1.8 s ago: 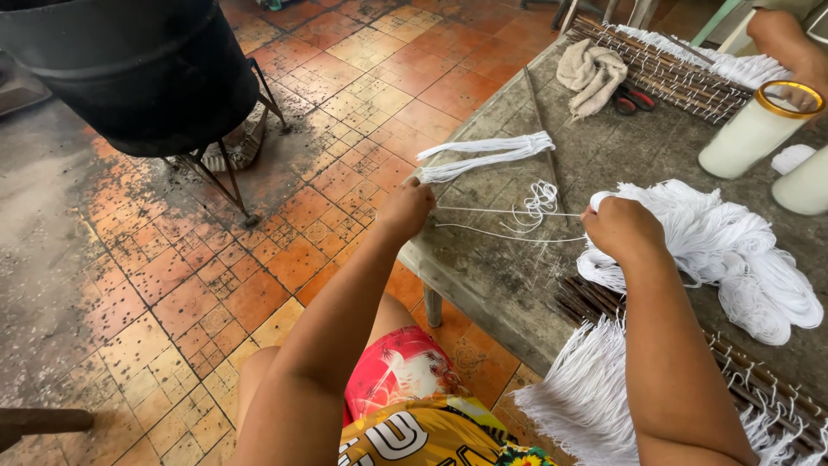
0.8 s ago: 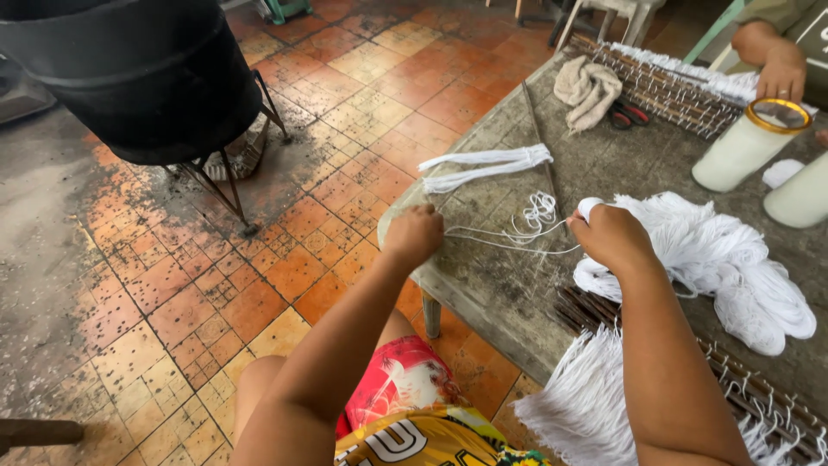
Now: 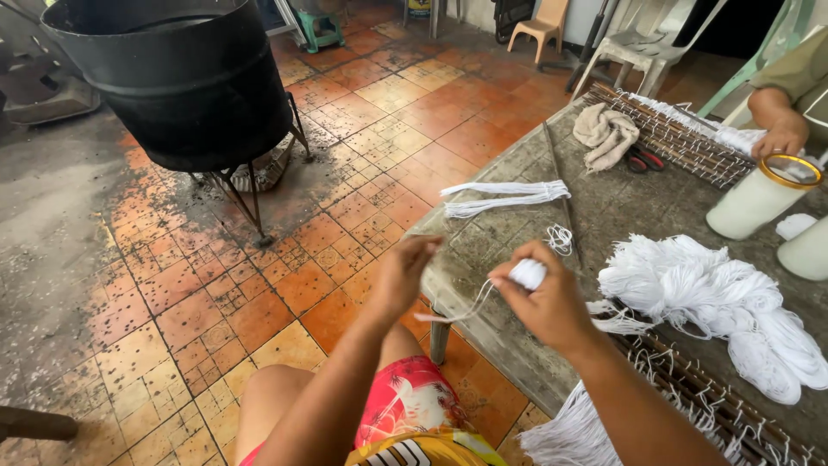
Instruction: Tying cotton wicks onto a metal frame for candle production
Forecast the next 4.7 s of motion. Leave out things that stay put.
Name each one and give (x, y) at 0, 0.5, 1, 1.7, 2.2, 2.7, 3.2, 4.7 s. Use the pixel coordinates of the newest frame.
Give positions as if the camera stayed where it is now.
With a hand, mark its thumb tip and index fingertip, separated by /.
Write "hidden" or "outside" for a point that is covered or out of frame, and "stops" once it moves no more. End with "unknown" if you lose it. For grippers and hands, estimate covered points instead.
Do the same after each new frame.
bundle of white cotton wicks: (528, 274) (535, 273) (513, 325) (542, 265) (553, 263) (518, 292) (631, 264) (616, 225)
single white wick strand: (466, 311) (465, 325) (495, 301) (501, 270) (499, 266) (495, 272) (557, 265) hidden
left hand: (437, 248)/(447, 243) (496, 281)/(495, 274) (513, 303)/(515, 296) (498, 278)/(493, 280) (500, 273)/(493, 267) (492, 265)/(493, 260) (503, 289)/(497, 294) (401, 190)/(405, 190)
right hand: (491, 284)/(504, 273) (502, 275)/(499, 270) (487, 281)/(505, 294) (507, 267)/(503, 267) (512, 262)/(511, 269) (492, 323)/(487, 318) (711, 208)/(715, 171) (588, 221)/(579, 211)

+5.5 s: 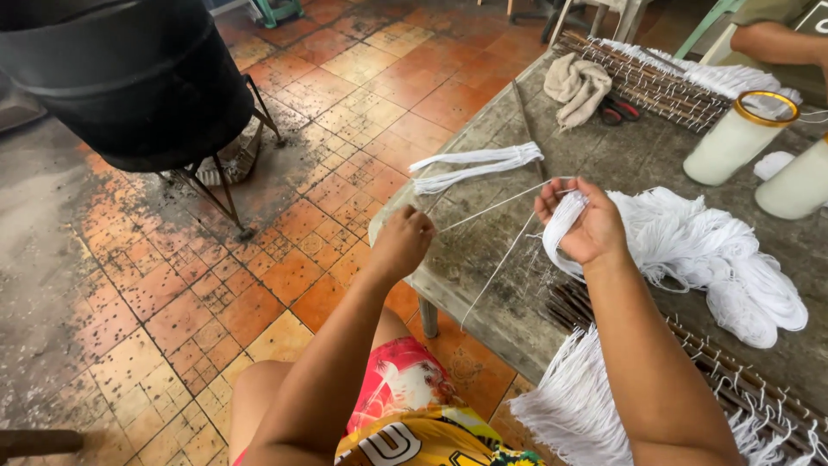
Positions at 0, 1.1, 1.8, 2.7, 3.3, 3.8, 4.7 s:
bundle of white cotton wicks: (564, 220) (584, 219) (593, 219) (481, 258) (489, 262) (496, 267) (493, 249)
single white wick strand: (505, 203) (514, 225) (517, 246) (423, 306) (399, 342) (409, 319) (441, 257)
left hand: (434, 233)/(428, 233) (460, 241)/(453, 240) (479, 263)/(472, 260) (345, 246)/(347, 247) (458, 267)/(456, 253) (447, 270)/(442, 269) (440, 258)/(436, 249)
right hand: (576, 178)/(569, 185) (624, 187)/(615, 190) (641, 185)/(632, 188) (454, 272)/(452, 267) (454, 262)/(451, 264) (456, 270)/(451, 268) (461, 260)/(460, 257)

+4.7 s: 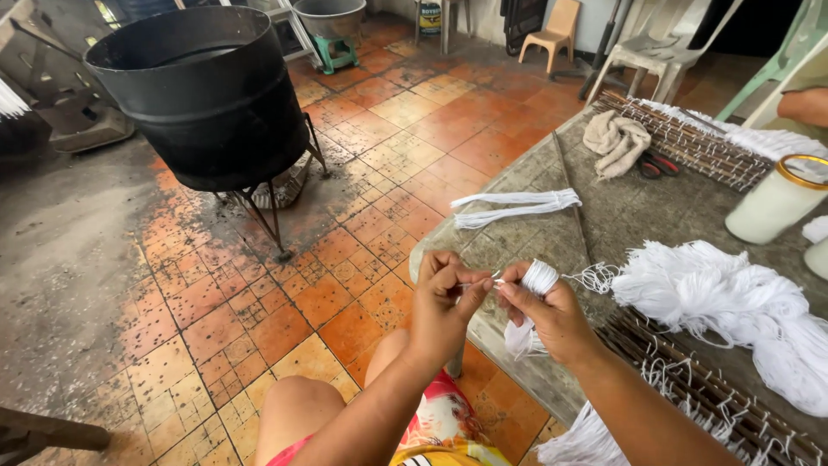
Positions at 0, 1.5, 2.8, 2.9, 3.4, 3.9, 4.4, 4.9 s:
bundle of white cotton wicks: (538, 280) (558, 309) (566, 264) (579, 260) (604, 240) (534, 290) (541, 276) (534, 282)
single white wick strand: (489, 282) (529, 299) hidden hidden hidden hidden hidden hidden
single white wick strand: hidden hidden (515, 240) (498, 233) (314, 313) (499, 264) (484, 292) (489, 316)
left hand: (490, 282)/(486, 273) (524, 305)/(522, 301) (471, 214)/(473, 219) (411, 204)/(415, 209) (329, 216)/(325, 221) (488, 244)/(480, 245) (426, 234)/(432, 242) (499, 280)/(493, 285)
right hand: (507, 287)/(505, 284) (535, 315)/(516, 285) (549, 273)/(548, 271) (562, 264)/(559, 262) (569, 250)/(581, 213) (506, 285)/(506, 282) (508, 286)/(501, 269) (500, 292)/(500, 287)

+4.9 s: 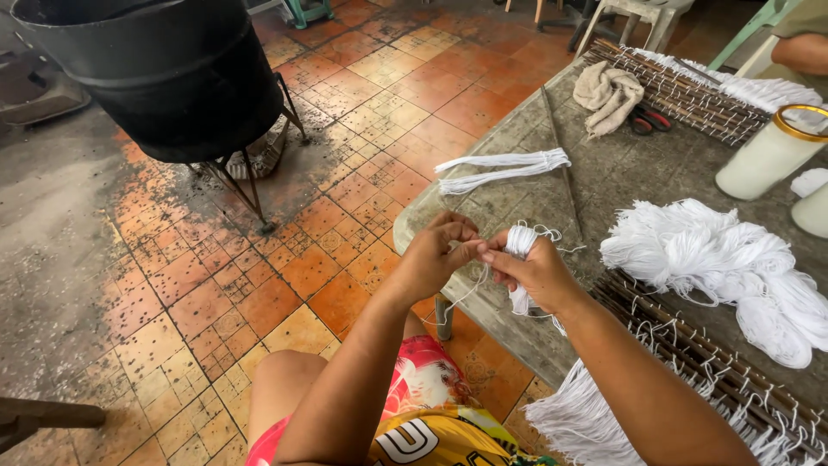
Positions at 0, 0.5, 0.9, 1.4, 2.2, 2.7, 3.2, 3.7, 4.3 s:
bundle of white cotton wicks: (520, 246) (544, 255) (522, 243) (614, 241) (630, 244) (619, 246) (648, 237) (648, 246) (562, 229)
single white wick strand: (474, 282) (482, 231) (471, 304) (527, 237) (530, 255) (518, 246) (526, 235) (495, 250) (427, 282)
left hand: (483, 245)/(478, 250) (423, 224)/(436, 235) (521, 273)/(529, 252) (485, 209)/(488, 221) (471, 217)/(472, 214) (451, 215)/(447, 213) (453, 222)/(452, 212) (393, 264)/(389, 264) (347, 266)/(355, 262)
right hand: (485, 257)/(485, 252) (532, 227)/(528, 233) (489, 252)/(486, 251) (584, 251)/(584, 248) (606, 249)/(603, 247) (591, 248)/(591, 244) (616, 234)/(612, 214) (602, 237)/(622, 201) (498, 236)/(507, 180)

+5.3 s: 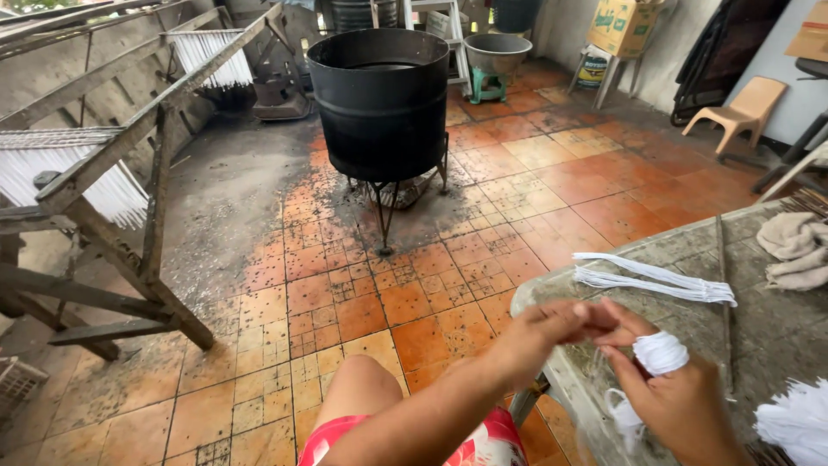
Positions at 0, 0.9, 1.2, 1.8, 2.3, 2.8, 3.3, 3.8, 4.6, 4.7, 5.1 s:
bundle of white cotton wicks: (660, 353) (676, 357) (686, 349) (651, 338) (664, 343) (676, 354) (659, 352) (710, 358) outside (744, 359) (695, 331)
single white wick strand: (582, 343) (542, 394) (550, 371) (597, 317) (609, 333) (608, 326) (621, 327) (652, 365) hidden hidden hidden
single white wick strand: hidden hidden hidden hidden hidden hidden hidden hidden (682, 365) (678, 354) (585, 282)
left hand: (588, 309)/(613, 320) (602, 341)/(599, 336) (590, 328)/(586, 326) (593, 319)/(590, 309) (609, 339)/(603, 334) (608, 334)/(602, 329) (601, 326)/(599, 319) (629, 383)/(628, 382) (647, 356)/(641, 350) (654, 333)/(645, 331) (475, 227)/(470, 230)
right hand: (608, 353)/(610, 301) (619, 338)/(628, 297) (636, 338)/(630, 318) (607, 337)/(605, 333) (621, 326)/(613, 324) (619, 334)/(620, 334) (673, 333)/(654, 339) (671, 343)/(695, 292) outside (728, 315)/(769, 271) (656, 332)/(654, 326)

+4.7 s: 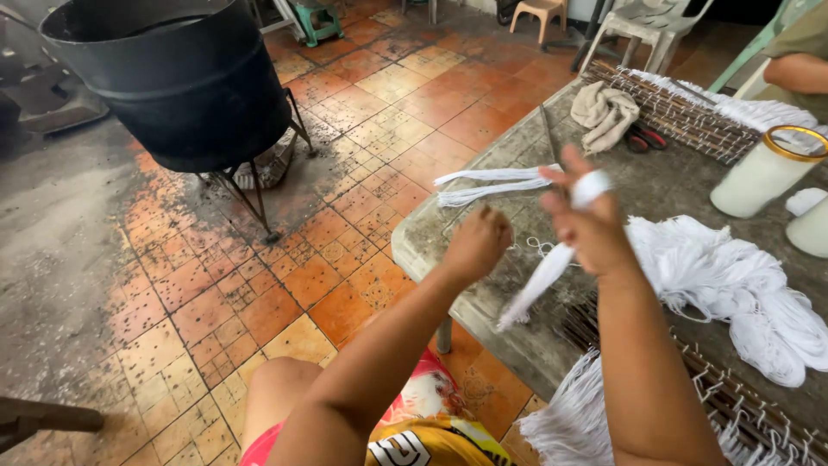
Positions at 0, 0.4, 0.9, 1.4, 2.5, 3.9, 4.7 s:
bundle of white cotton wicks: (569, 233) (533, 223) (539, 213) (611, 217) (592, 219) (466, 266) (458, 311)
single white wick strand: (530, 245) (437, 213) (498, 230) (525, 250) (503, 249) (401, 354) (458, 309)
left hand: (511, 234)/(505, 234) (322, 194)/(320, 198) (496, 236)/(497, 245) (422, 222)/(419, 219) (440, 253)/(438, 245) (425, 282)/(422, 280) (447, 316)/(450, 303)
right hand: (549, 201)/(569, 151) (506, 236)/(504, 231) (515, 219)/(509, 214) (593, 225)/(592, 227) (574, 197)/(569, 199) (431, 279)/(431, 276) (437, 286)/(430, 291)

